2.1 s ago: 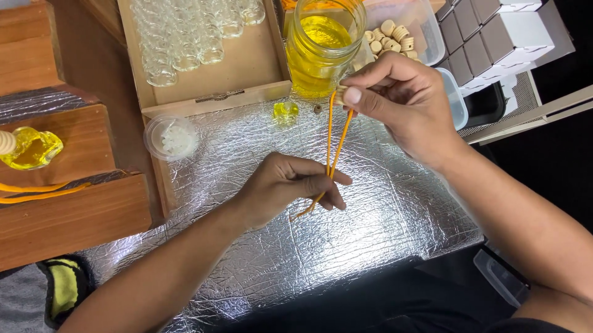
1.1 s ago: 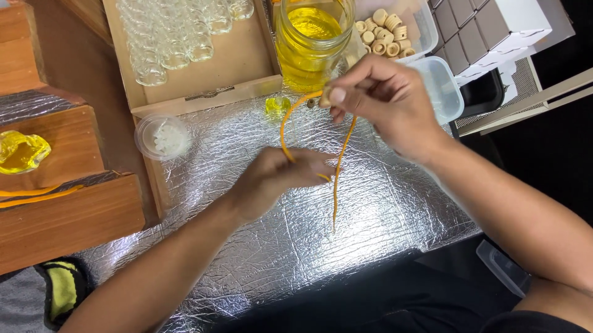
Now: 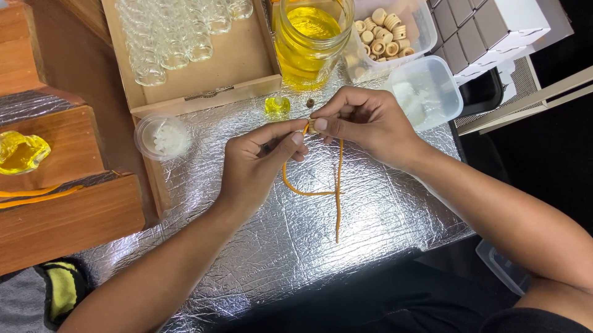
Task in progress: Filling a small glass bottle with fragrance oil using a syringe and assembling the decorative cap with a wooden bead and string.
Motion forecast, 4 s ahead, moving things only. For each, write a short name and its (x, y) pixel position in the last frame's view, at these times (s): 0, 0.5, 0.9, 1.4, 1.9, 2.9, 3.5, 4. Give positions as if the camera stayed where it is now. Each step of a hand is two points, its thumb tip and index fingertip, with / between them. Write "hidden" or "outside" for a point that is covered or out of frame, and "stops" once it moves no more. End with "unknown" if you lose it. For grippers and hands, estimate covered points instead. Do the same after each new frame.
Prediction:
wooden cap with orange string: (312, 126) (304, 134) (315, 110) (346, 67) (344, 71) (341, 76) (310, 127) (308, 130)
left hand: (297, 137)/(307, 123) (282, 126)/(313, 119) (318, 161)/(338, 159) (334, 216)/(340, 213) (332, 219)/(339, 215) (334, 209)/(337, 201) (297, 137)/(303, 121) (290, 133)/(305, 124)
right hand: (318, 123)/(313, 117) (300, 137)/(296, 126) (320, 112)/(318, 102) (355, 68)/(360, 59) (352, 73)/(356, 63) (348, 80)/(349, 70) (315, 129)/(315, 123) (313, 132)/(313, 124)

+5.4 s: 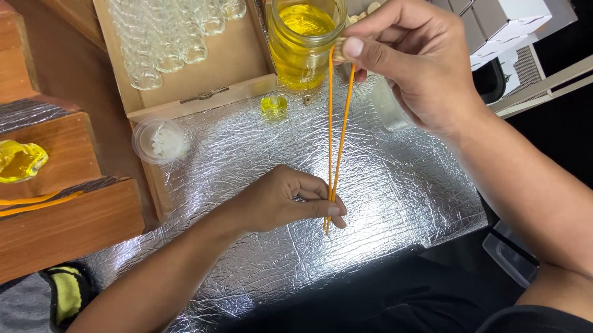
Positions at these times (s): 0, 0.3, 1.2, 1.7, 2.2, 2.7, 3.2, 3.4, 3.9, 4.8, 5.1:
wooden cap with orange string: (339, 50) (331, 53) (305, 72) (292, 95) (286, 110) (290, 103) (294, 101) (292, 103) (293, 113) stops
small glass bottle of yellow oil: (273, 106) (273, 106) (272, 105) (287, 140) (279, 128) (276, 122) (282, 118) (284, 122) (285, 132) (281, 125) (285, 126)
left hand: (335, 212)/(344, 215) (336, 211)/(345, 213) (271, 141)/(285, 115) (294, 162)/(287, 150) (290, 143)/(257, 118) (276, 131)/(253, 113) (271, 127)/(273, 119) (266, 125)/(289, 112) (266, 129)/(294, 122) (264, 121)/(275, 119) (294, 137)/(291, 119)
right hand: (347, 49)/(348, 36) (337, 53)/(343, 43) (313, 73)/(313, 58) (296, 100)/(299, 89) (296, 117)/(290, 101) (294, 114)/(283, 85) (302, 112)/(288, 88) (303, 112)/(287, 89) (303, 118)/(282, 103) (295, 116)/(284, 96) (298, 117)/(286, 98)

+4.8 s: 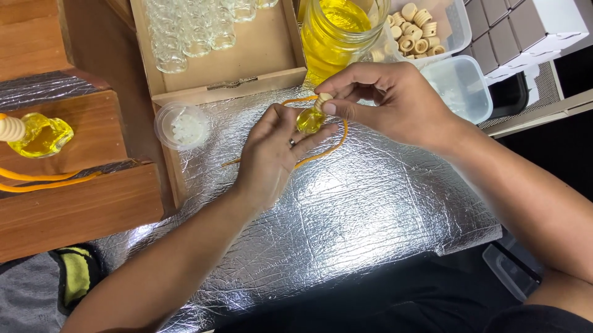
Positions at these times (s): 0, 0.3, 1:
left hand: (295, 115)/(305, 113) (323, 134)/(320, 115) (327, 144)/(316, 117)

